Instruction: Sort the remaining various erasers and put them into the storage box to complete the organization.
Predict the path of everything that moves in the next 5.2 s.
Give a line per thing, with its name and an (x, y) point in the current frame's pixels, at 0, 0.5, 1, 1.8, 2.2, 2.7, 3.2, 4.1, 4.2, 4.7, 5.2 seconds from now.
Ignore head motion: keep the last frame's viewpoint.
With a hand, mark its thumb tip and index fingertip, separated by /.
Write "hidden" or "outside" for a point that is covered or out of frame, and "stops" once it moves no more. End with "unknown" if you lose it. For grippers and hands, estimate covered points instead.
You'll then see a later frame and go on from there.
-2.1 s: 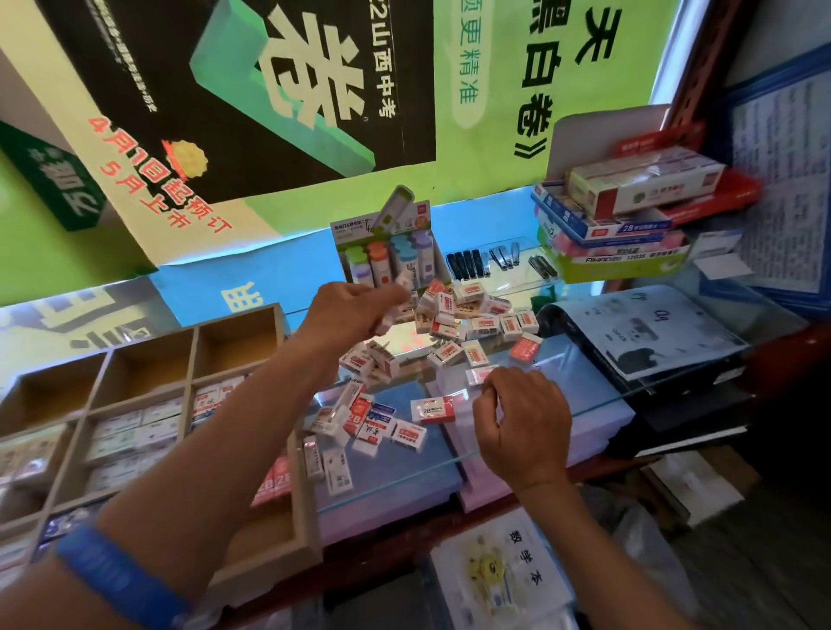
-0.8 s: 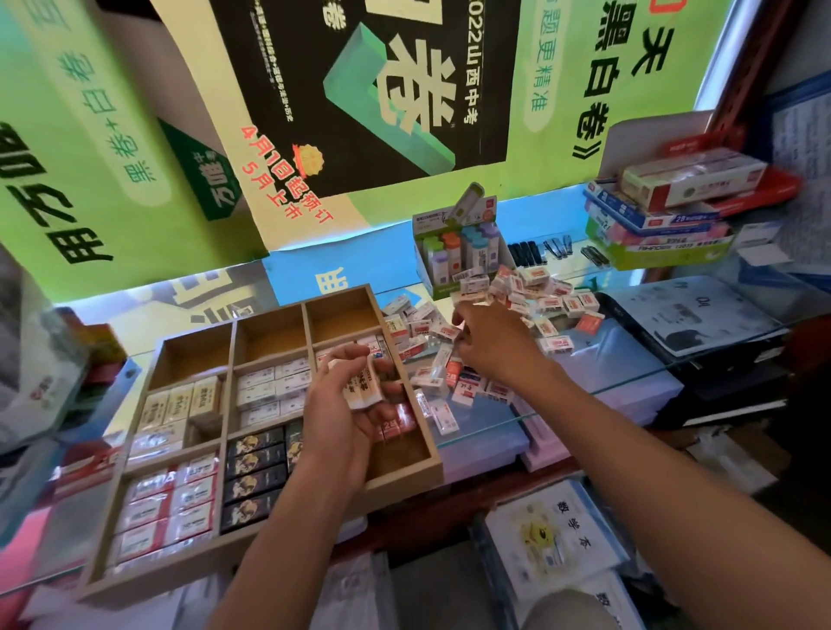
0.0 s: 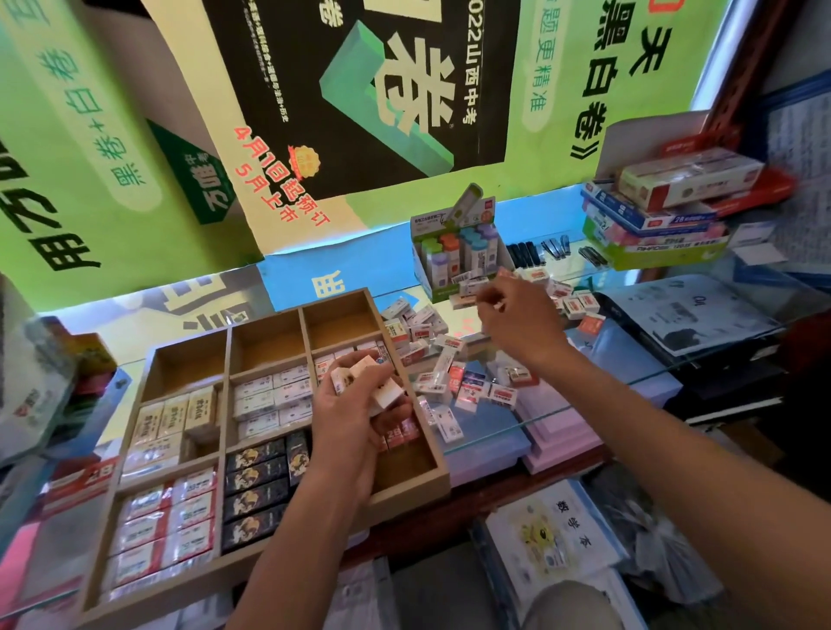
bunch of cream erasers: (369, 382) (369, 383) (369, 381) (368, 381) (370, 381) (358, 383) (301, 406) (65, 424) (72, 430) (73, 439) (77, 440)
cream sleeved eraser: (465, 300) (465, 300) (465, 300) (465, 300) (462, 300) (424, 313) (385, 395) (225, 333) (217, 331) (190, 363) (186, 361)
left hand: (392, 363)/(380, 354) (392, 365)/(382, 358) (393, 365)/(382, 357) (391, 365)/(381, 354) (393, 368)/(380, 355) (387, 367)/(370, 358) (330, 377)/(314, 370) (89, 404)/(68, 397) (93, 410)/(77, 404) (97, 419)/(80, 414) (98, 417)/(83, 414)
right hand: (482, 302)/(481, 299) (509, 292)/(502, 281) (534, 311)/(521, 296) (473, 297)/(486, 298) (475, 308)/(483, 301) (438, 306)/(429, 312) (327, 409)/(324, 398) (206, 319)/(206, 313) (207, 328)/(208, 317) (169, 360)/(184, 349) (175, 359)/(187, 351)

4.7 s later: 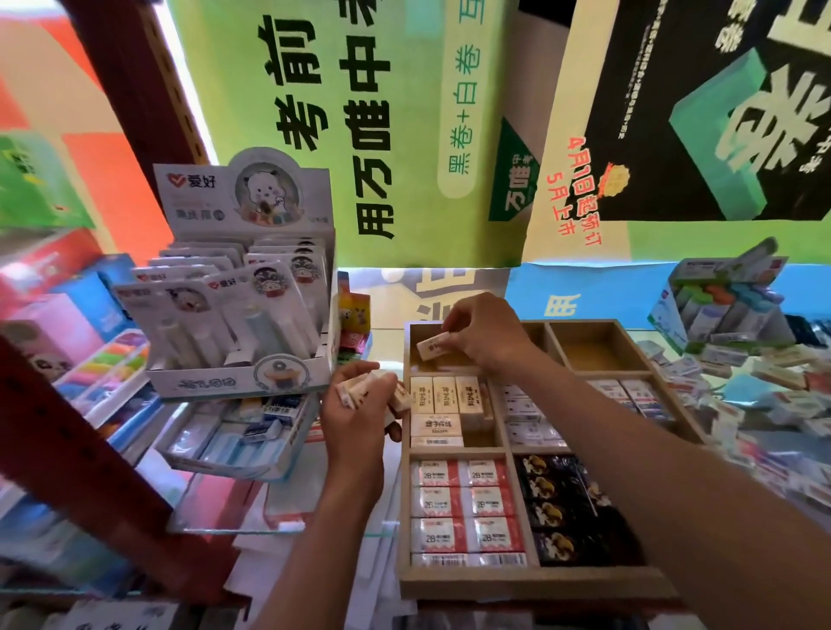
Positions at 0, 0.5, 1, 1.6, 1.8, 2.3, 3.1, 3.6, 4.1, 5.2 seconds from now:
bunch of cream erasers: (370, 390) (373, 391) (372, 389) (354, 387) (356, 388) (356, 391) (358, 389) (359, 395) (360, 395) (377, 396)
cream sleeved eraser: hidden hidden hidden (402, 363) (407, 361) (428, 352) (427, 358) stops
cream sleeved eraser: hidden hidden hidden hidden hidden hidden hidden (448, 338) (426, 344) (430, 353)
left hand: (390, 378)/(381, 369) (391, 375)/(383, 369) (391, 372)/(380, 366) (386, 371)/(378, 357) (388, 372)/(381, 359) (385, 371)/(379, 357) (344, 356)/(364, 350) (348, 354)/(374, 347) (360, 354)/(386, 365) (352, 356)/(391, 397)
right hand: (432, 340)/(442, 332) (430, 339)/(438, 334) (429, 328)/(438, 327) (406, 376)/(401, 354) (413, 375)/(406, 349) (435, 357)/(435, 349) (372, 384)/(356, 359) (445, 332)/(445, 322) (428, 357)/(438, 357) (437, 328)/(449, 327)

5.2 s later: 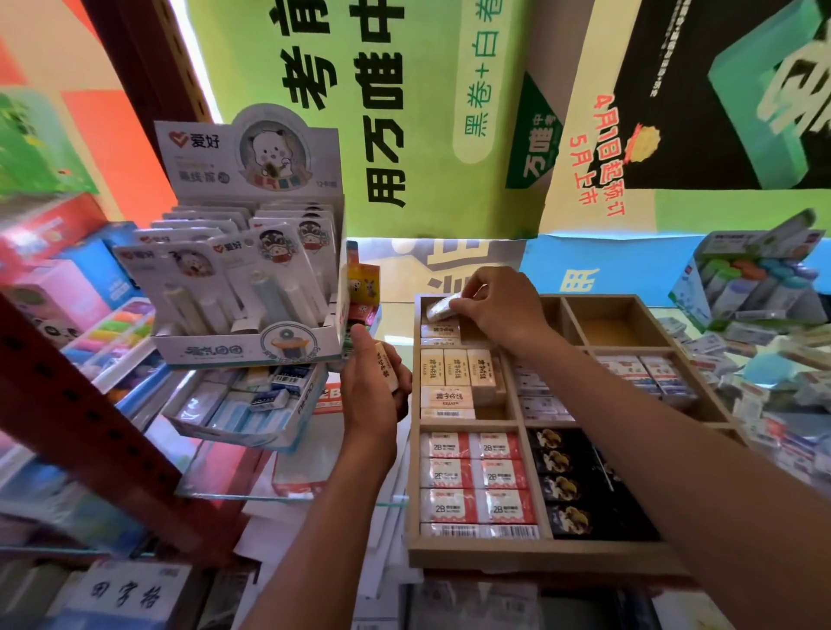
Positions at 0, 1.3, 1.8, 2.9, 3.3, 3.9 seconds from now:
bunch of cream erasers: (386, 368) (438, 319) stops
cream sleeved eraser: (443, 308) (438, 329) hidden hidden hidden hidden
bunch of cream erasers: hidden hidden hidden hidden (792, 359) outside
left hand: (361, 325)/(401, 368) (360, 326)/(407, 334) (375, 324)/(417, 343) (764, 370)/(757, 333) (817, 362)/(796, 343) outside
right hand: (448, 300)/(461, 300) (449, 310)/(455, 313) (592, 328)/(581, 335) outside outside outside

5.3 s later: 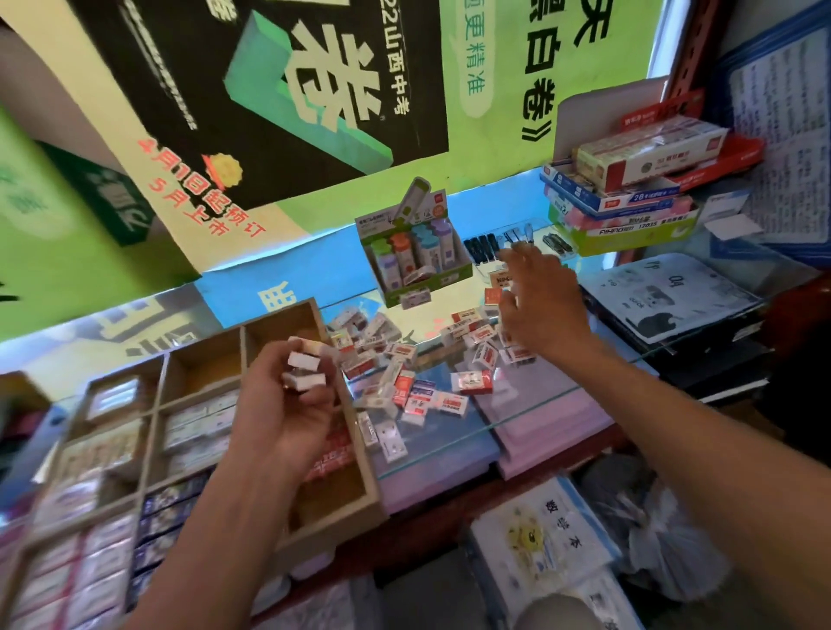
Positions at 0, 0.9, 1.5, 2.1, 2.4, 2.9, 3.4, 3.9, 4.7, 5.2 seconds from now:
bunch of cream erasers: (305, 364) outside outside outside outside outside outside (2, 467) (2, 483) (14, 474)
cream sleeved eraser: (503, 278) (212, 314) (98, 421) (93, 424) (92, 424) (92, 424) (92, 424) (92, 424) hidden hidden
cream sleeved eraser: hidden hidden hidden hidden hidden outside outside (100, 385) (86, 391) (77, 394)
cream sleeved eraser: hidden hidden hidden hidden hidden hidden hidden hidden outside (95, 379)
left hand: (310, 343)/(301, 354) outside outside outside outside outside outside outside outside/(6, 417) (6, 486)/(9, 441)
right hand: (505, 294)/(502, 260) (215, 302)/(210, 285) (90, 413)/(106, 405) (85, 391)/(109, 408) (109, 373)/(86, 379) outside outside (108, 377)/(103, 374) outside (96, 388)/(83, 372)

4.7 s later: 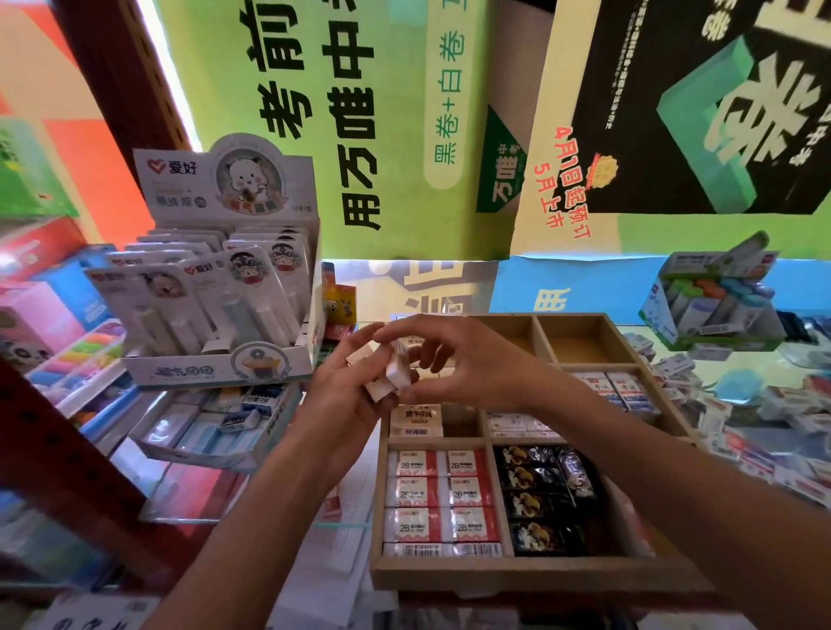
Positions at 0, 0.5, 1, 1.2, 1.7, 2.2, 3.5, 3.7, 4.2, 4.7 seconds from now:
bunch of cream erasers: (382, 381) (382, 376) (383, 374) (382, 373) (383, 376) (438, 344) (418, 337) stops
cream sleeved eraser: (399, 368) (430, 318) (413, 338) (412, 337) (414, 337) (414, 337) hidden hidden hidden hidden
left hand: (390, 348)/(390, 325) (383, 384)/(386, 347) (379, 373)/(394, 347) (382, 372)/(396, 348) (382, 378)/(392, 341) (392, 376)/(391, 338) (401, 385)/(412, 354) (410, 382)/(425, 365) (577, 402)/(592, 397) (816, 527)/(762, 528)
right hand: (400, 395)/(374, 341) (431, 327)/(418, 309) (415, 328)/(416, 328) (415, 339)/(413, 335) (425, 330)/(405, 317) (441, 331)/(447, 322) (492, 308)/(486, 328) (580, 330)/(571, 351) (792, 498)/(771, 484) (800, 525)/(769, 483)

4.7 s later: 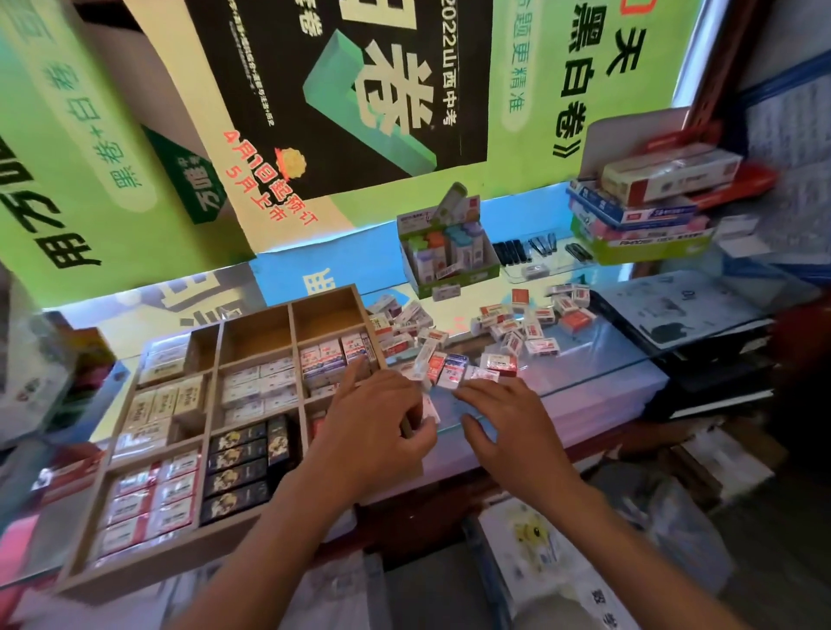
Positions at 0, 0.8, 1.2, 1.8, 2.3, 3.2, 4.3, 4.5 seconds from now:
red and white eraser: hidden (394, 347) (336, 399) (326, 438) (321, 440) (329, 438) stops
left hand: (434, 415)/(413, 428) (317, 470)/(314, 437) (331, 501)/(324, 439) stops
right hand: (464, 413)/(456, 388) (398, 342)/(395, 334) (341, 399)/(327, 389) (332, 438)/(317, 436) (335, 437)/(317, 437) (345, 434)/(318, 437) (336, 438)/(328, 433) (328, 439)/(327, 439)

